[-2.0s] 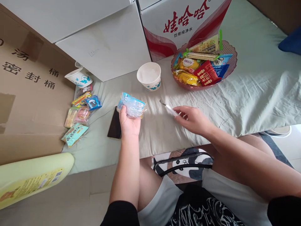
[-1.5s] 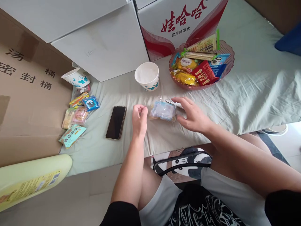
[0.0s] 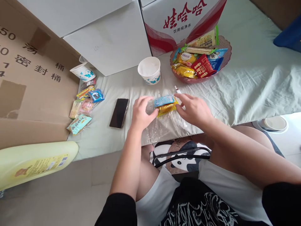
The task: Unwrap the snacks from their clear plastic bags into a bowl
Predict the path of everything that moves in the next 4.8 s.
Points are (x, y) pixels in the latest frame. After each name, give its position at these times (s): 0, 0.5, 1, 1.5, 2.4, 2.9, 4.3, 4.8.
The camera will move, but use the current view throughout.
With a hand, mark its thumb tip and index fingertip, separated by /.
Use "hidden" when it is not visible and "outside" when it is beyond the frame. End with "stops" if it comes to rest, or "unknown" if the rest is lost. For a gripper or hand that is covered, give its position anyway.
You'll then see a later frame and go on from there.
blue and yellow snack packets: (165, 105) (166, 108) (165, 106) (184, 84) (197, 53) (189, 53) stops
clear plastic wrap: (162, 122) (163, 119) (164, 119) (161, 113) (166, 106) (162, 113) (154, 105) (158, 106)
left hand: (156, 111)/(154, 104) (160, 108)/(160, 109) (161, 100)/(155, 104) (144, 97)/(141, 100) (153, 100)/(147, 105) (153, 112)/(149, 116) (136, 110)/(128, 98) (132, 108)/(131, 104)
right hand: (176, 106)/(172, 99) (174, 112)/(163, 102) (169, 108)/(162, 101) (179, 91)/(179, 77) (200, 64)/(199, 49) (189, 77)/(185, 65) (180, 92)/(180, 90) (183, 86)/(183, 85)

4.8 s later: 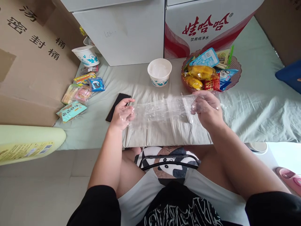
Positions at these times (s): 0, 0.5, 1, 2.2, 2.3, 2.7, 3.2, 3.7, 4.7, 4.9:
clear plastic wrap: (164, 110) (166, 114) (167, 116) (164, 118) (164, 117) (163, 118) (160, 127) (161, 123) (162, 113) (162, 113)
left hand: (137, 107)/(135, 103) (138, 109)/(135, 106) (135, 103)/(134, 105) (145, 108)/(161, 107) (157, 116)/(164, 112) (157, 112)/(157, 116) (156, 111)/(156, 114) (153, 111)/(151, 111) (156, 115)/(153, 111) (155, 112)/(151, 110)
right hand: (193, 97)/(192, 96) (195, 96)/(198, 95) (202, 95)/(201, 96) (166, 116)/(168, 116) (166, 116)/(168, 115) (170, 111)/(169, 115) (170, 106)/(170, 111) (169, 111)/(175, 110) (167, 114)/(171, 113) (167, 115)/(172, 113)

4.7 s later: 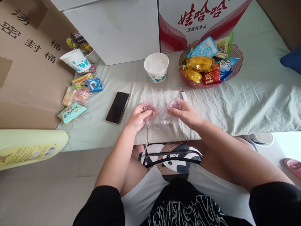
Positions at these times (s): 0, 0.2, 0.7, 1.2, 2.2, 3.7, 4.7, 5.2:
clear plastic wrap: (161, 109) (161, 109) (163, 110) (166, 100) (172, 102) (157, 67) stops
left hand: (155, 111)/(151, 107) (153, 109)/(150, 107) (151, 109)/(146, 110) (156, 104)/(152, 102) (174, 106)/(168, 103) (162, 76)/(163, 71) (92, 75)/(89, 70) (93, 98)/(81, 93)
right hand: (165, 109)/(170, 108) (165, 110)/(171, 108) (173, 100)/(175, 104) (176, 98)/(180, 100) (173, 104)/(176, 94) (183, 95)/(182, 95) (188, 98)/(188, 99) (183, 100)/(184, 101)

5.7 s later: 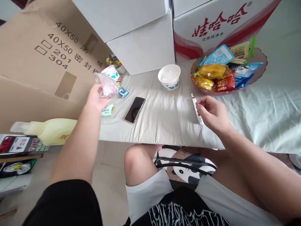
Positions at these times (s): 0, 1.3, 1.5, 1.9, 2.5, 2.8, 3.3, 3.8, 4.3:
white utility knife: (197, 110) (177, 107) (181, 108) (196, 99) (194, 105) stops
pink snack packets: (107, 87) (166, 100) (154, 95) (179, 107) (170, 107) (174, 114) stops
clear plastic wrap: (107, 85) (166, 100) (154, 95) (179, 107) (169, 106) (165, 112) (167, 113) (164, 114) (165, 126)
left hand: (106, 85)/(105, 83) (166, 104)/(161, 96) (153, 98)/(152, 94) (172, 111)/(166, 103) (165, 110)/(160, 102) (157, 109)/(158, 105) (153, 112)/(154, 105) (155, 121)/(155, 125) (165, 118)/(164, 110)
right hand: (196, 107)/(196, 107) (180, 113)/(177, 109) (186, 112)/(181, 110) (200, 105)/(195, 99) (179, 115)/(177, 109) (177, 117)/(174, 108) (204, 107)/(198, 102) (187, 118)/(185, 120) (181, 120)/(178, 120)

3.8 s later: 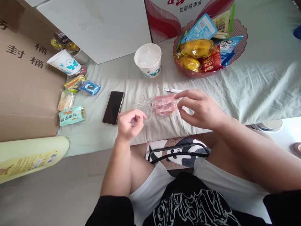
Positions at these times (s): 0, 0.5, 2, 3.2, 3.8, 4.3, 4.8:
pink snack packets: (165, 105) (163, 106) (163, 104) (285, 9) (222, 42) stops
clear plastic wrap: (151, 108) (155, 122) (159, 123) (160, 109) (165, 118) (144, 129) (162, 104)
left hand: (142, 119)/(142, 124) (152, 112)/(150, 103) (159, 108)/(152, 105) (143, 93)/(139, 97) (153, 99)/(147, 105) (113, 104)/(125, 109) (135, 98)/(124, 89)
right hand: (179, 108)/(176, 110) (171, 111)/(167, 111) (169, 110)/(160, 92) (247, 32)/(256, 6) (193, 90)/(187, 73) (167, 121)/(163, 107) (187, 80)/(197, 85)

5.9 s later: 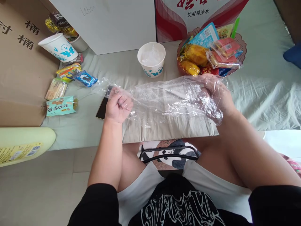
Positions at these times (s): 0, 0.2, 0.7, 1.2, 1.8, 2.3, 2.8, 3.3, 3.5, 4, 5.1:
clear plastic wrap: (165, 99) (165, 99) (159, 104) (197, 141) (164, 107) (166, 105) (167, 109) (164, 113) (158, 112) (159, 104) (162, 99)
left hand: (125, 89)/(120, 95) (122, 87)/(119, 95) (135, 97)/(127, 96) (144, 109)/(146, 98) (156, 107)/(159, 100) (157, 106)/(160, 103) (155, 106)/(150, 106) (151, 98)/(147, 107) (150, 100)/(143, 95) (147, 102)/(141, 86) (154, 102)/(151, 99)
right hand: (202, 80)/(195, 81) (202, 80)/(200, 82) (183, 95)/(192, 91) (189, 83)/(176, 99) (165, 106)/(169, 105) (168, 105)/(170, 101) (173, 101)/(175, 104) (173, 97)/(176, 87) (168, 104)/(173, 91) (166, 105)/(175, 101) (168, 99)/(168, 96)

